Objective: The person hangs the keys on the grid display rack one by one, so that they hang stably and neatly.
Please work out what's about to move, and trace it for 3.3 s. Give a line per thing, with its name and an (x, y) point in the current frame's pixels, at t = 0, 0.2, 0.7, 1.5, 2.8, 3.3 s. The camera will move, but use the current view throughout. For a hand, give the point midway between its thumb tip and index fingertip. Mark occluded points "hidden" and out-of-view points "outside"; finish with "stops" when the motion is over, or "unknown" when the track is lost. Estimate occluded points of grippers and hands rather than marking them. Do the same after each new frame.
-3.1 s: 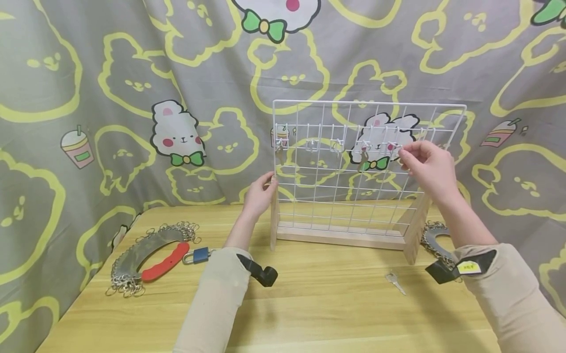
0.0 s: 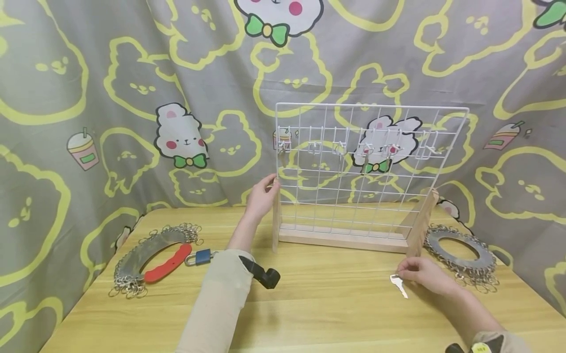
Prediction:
small silver key: (399, 284) (401, 283) (408, 261) (425, 206) (440, 167) (427, 161)
right hand: (400, 277) (403, 273) (413, 255) (432, 196) (445, 156) (424, 179)

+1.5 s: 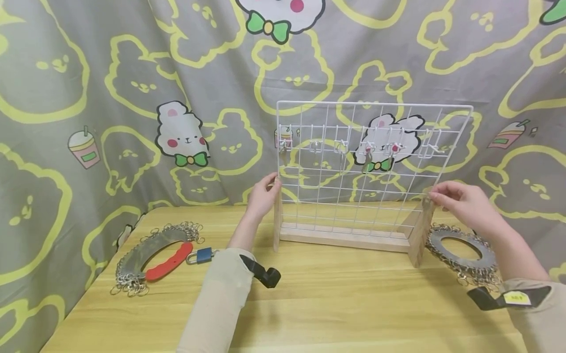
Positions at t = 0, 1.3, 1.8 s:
small silver key: (428, 206) (443, 166) (429, 160)
right hand: (435, 195) (448, 155) (427, 178)

